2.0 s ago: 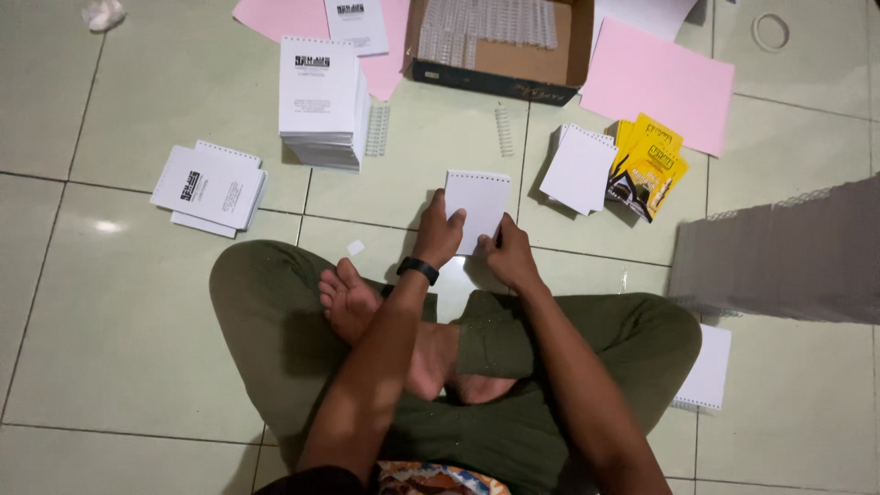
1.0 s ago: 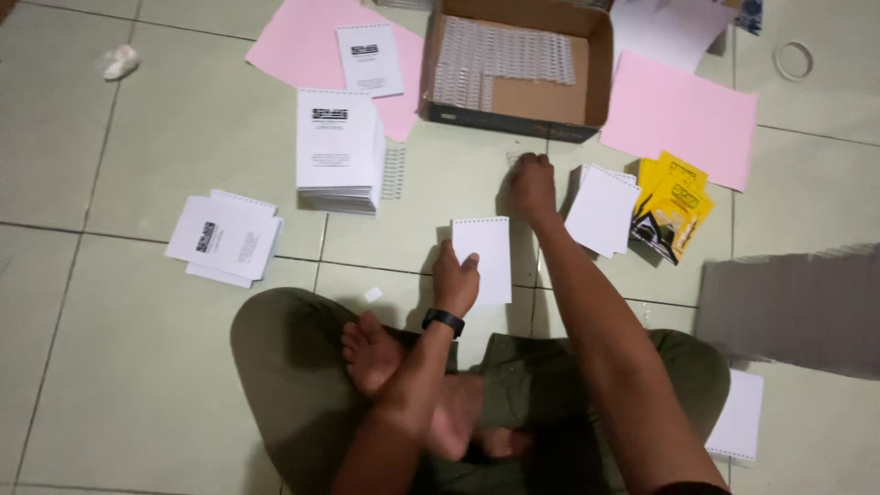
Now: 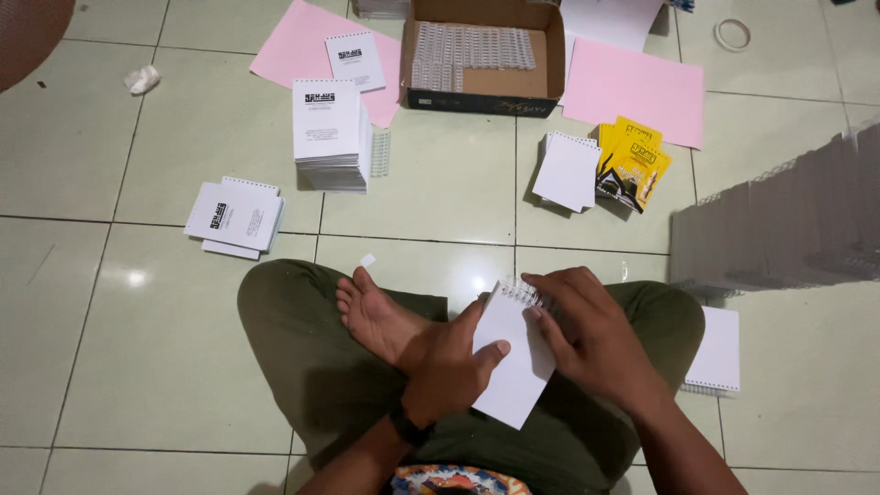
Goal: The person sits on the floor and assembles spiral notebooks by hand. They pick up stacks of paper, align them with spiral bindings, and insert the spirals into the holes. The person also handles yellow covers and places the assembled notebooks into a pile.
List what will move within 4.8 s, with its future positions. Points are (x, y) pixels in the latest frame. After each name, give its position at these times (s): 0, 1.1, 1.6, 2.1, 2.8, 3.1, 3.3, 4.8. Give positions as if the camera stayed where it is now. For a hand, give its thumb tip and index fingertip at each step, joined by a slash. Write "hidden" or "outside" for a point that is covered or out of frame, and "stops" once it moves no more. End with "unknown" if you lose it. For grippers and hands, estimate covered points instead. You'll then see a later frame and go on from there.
white hole-punched paper stack: (514, 355) (527, 410) (523, 422) (519, 408) (516, 415) (510, 409) (506, 404) (487, 399)
white wire spiral binding: (524, 293) (547, 343) (533, 341) (540, 337) (539, 348) (534, 342) (533, 340) (522, 344)
left hand: (502, 343)/(506, 307) (508, 401)/(492, 386) (503, 415)/(489, 402) (504, 408)/(513, 360) (499, 413)/(512, 365) (491, 406)/(505, 357) (489, 403)/(503, 355) (464, 392)/(478, 349)
right hand: (537, 312)/(526, 277) (546, 378)/(529, 331) (521, 352)/(521, 356) (522, 346)/(526, 346) (529, 358)/(534, 362) (525, 351)/(518, 344) (517, 351)/(525, 355) (526, 359)/(531, 362)

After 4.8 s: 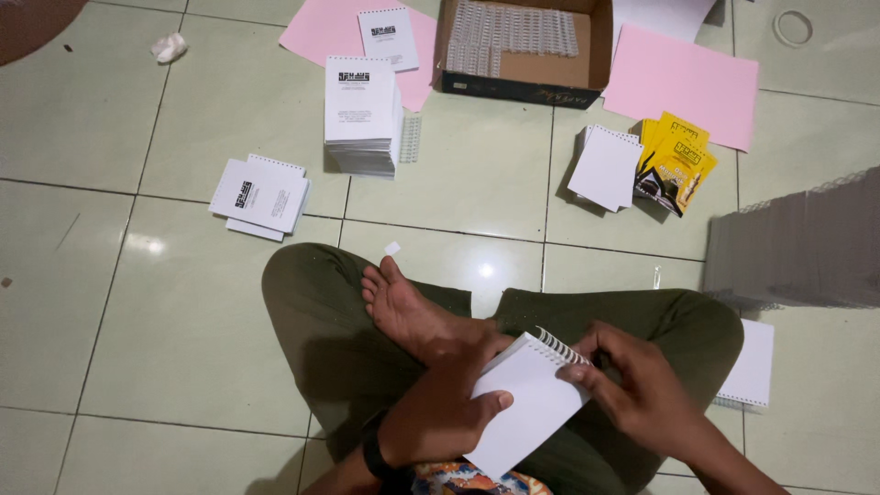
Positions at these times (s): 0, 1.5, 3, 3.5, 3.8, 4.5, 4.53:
white hole-punched paper stack: (525, 404) (525, 406) (542, 399) (545, 396) (546, 404) (539, 417) (539, 417)
white wire spiral binding: (560, 348) (563, 352) (574, 396) (575, 400) (577, 409) (570, 427) (567, 430)
left hand: (503, 397)/(518, 352) (512, 402)/(522, 356) (500, 432)/(542, 386) (487, 425)/(529, 381) (480, 431)/(523, 392) (482, 445)/(521, 405) (485, 448)/(519, 407)
right hand: (567, 365)/(571, 368) (564, 367)/(576, 366) (577, 402)/(583, 376) (574, 415)/(601, 387) (581, 425)/(599, 360) (596, 433)/(615, 420) (595, 436)/(617, 424)

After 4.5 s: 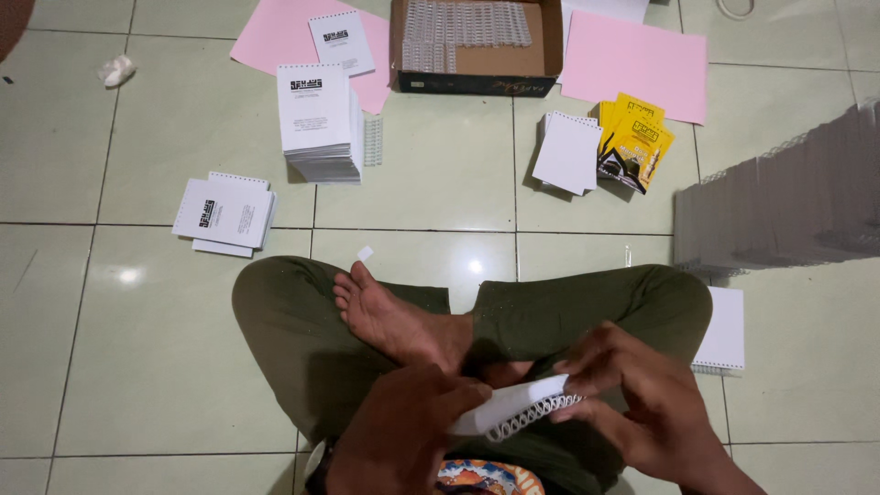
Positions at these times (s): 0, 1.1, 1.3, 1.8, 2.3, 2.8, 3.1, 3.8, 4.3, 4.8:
white hole-punched paper stack: (506, 404) (499, 385) (504, 379) (526, 391) (486, 378) (485, 372) (484, 360) (512, 325) (570, 300) (733, 356)
white wire spiral binding: (533, 414) (559, 401) (557, 432) (544, 398) (515, 353) (511, 338) (501, 325) (519, 302) (563, 279) (770, 390)
left hand: (458, 441)/(489, 397) (506, 443)/(515, 405) (506, 400)/(515, 393) (461, 405)/(513, 385) (456, 380)/(484, 356) (461, 379)/(483, 345) (462, 363)/(487, 326) (478, 338)/(477, 309) (529, 321)/(520, 291) (656, 370)/(650, 346)
right hand: (557, 417)/(577, 402) (565, 448)/(564, 420) (566, 440)/(535, 404) (539, 410)/(530, 376) (523, 376)/(524, 358) (507, 356)/(515, 348) (488, 339)/(500, 332) (525, 316)/(532, 311) (595, 300)/(587, 269) (752, 391)/(752, 380)

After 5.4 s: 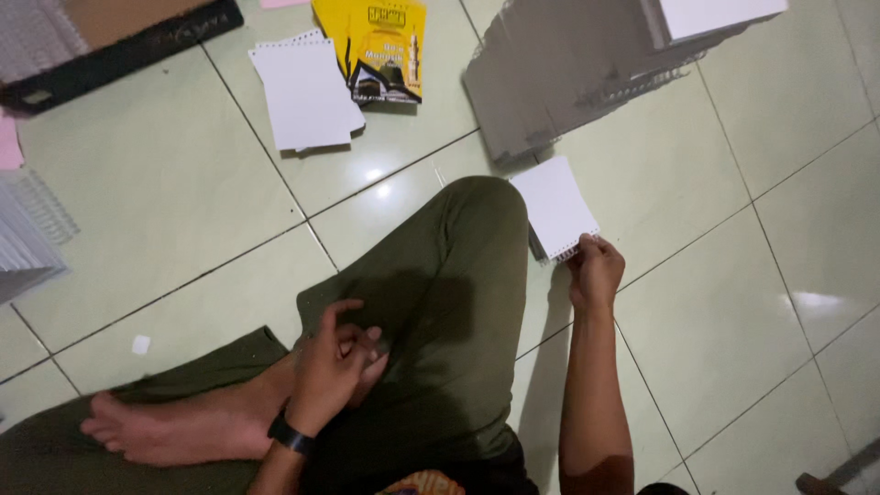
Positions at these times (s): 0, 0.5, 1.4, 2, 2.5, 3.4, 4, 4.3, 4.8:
stack of punched pages with black logo: outside outside outside outside outside (217, 192) (231, 233) (239, 228) (242, 226)
left hand: (374, 334)/(362, 309) (371, 328)/(365, 311) outside outside outside (191, 220)/(163, 210) (211, 240)/(191, 224) (212, 238)/(197, 225) (219, 233)/(205, 221)
right hand: (581, 237)/(580, 238) (578, 241)/(579, 242) (178, 332)/(154, 321) outside outside (234, 208)/(236, 203) (221, 251)/(245, 253) (277, 201)/(272, 161) (384, 98)/(358, 71)

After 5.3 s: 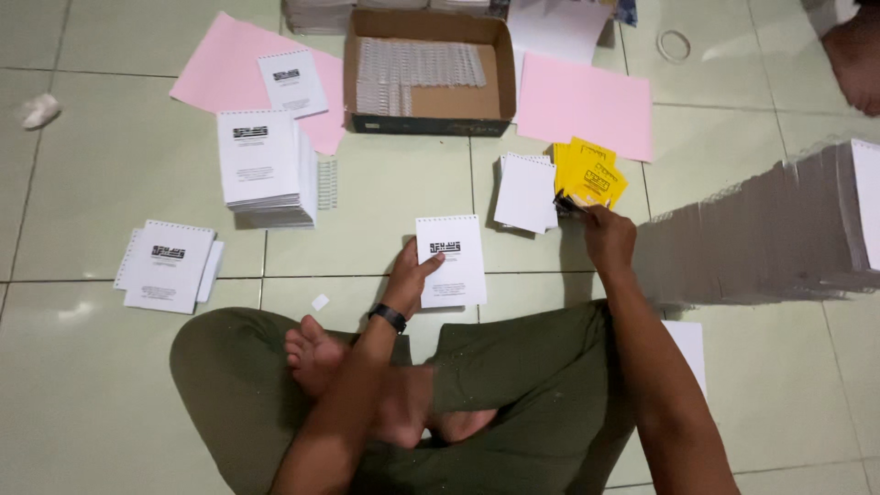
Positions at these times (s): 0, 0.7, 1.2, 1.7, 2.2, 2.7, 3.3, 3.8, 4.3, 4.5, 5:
stack of punched pages with black logo: (451, 260) (418, 261) (411, 260) (410, 274) (412, 285) (427, 241) (434, 221) (433, 227) (422, 247) (417, 248) (377, 231)
yellow printed cover: (593, 190) (457, 247) (450, 248) (444, 249) (443, 252) (410, 222) hidden hidden hidden hidden hidden
blank white punched cover sheet: (525, 193) (525, 193) (525, 193) (523, 188) (493, 203) (440, 238) (437, 229) (437, 235) (426, 245) (423, 246) (406, 228)
left hand: (445, 256)/(438, 240) (425, 249)/(421, 232) (431, 246)/(423, 233) (428, 248)/(421, 235) (416, 239)/(419, 236) (422, 235)/(398, 215) (415, 237)/(406, 221) (416, 239)/(408, 223) (417, 243)/(394, 226) (411, 243)/(390, 229) (379, 243)/(363, 229)
right hand: (585, 212)/(583, 211) (470, 287)/(447, 274) (506, 237)/(509, 208) (531, 227)/(518, 221) (511, 237)/(496, 227) (445, 252)/(450, 227) (445, 242)/(452, 228) (445, 243)/(447, 231) (433, 265)/(444, 267) (428, 268)/(439, 262) (371, 221)/(366, 199)

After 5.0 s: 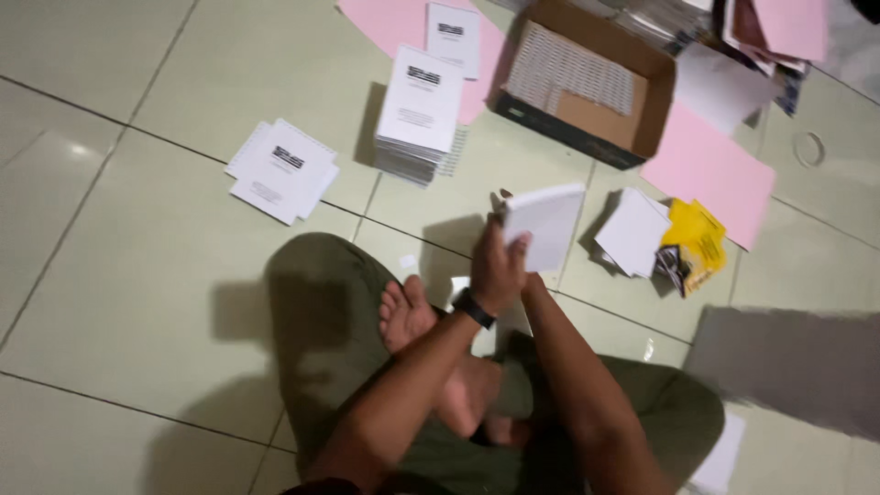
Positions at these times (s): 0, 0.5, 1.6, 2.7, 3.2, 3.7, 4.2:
stack of punched pages with black logo: (542, 227) (536, 218) (487, 212) (484, 209) (495, 208) (548, 330) (570, 449)
blank white punched cover sheet: (545, 231) (537, 219) (491, 213) (487, 210) (498, 209) (554, 334) (583, 460)
white wire spiral binding: (455, 151) (486, 196) (534, 280) (532, 282) (526, 274) (658, 312) (646, 418)
white wire spiral binding: (447, 154) (476, 194) (528, 278) (531, 308) stops
left hand: (523, 237)/(507, 216) (521, 227)/(509, 232) (477, 222)/(458, 211) (478, 215)/(447, 207) (487, 215)/(458, 205) (550, 317)/(522, 283) (587, 443)/(555, 381)
right hand: (498, 208)/(500, 185) (484, 184)/(493, 186) (526, 300)/(558, 267) (521, 344)/(573, 282) (530, 290)/(535, 269) (641, 319)/(649, 303) (636, 425)/(641, 402)

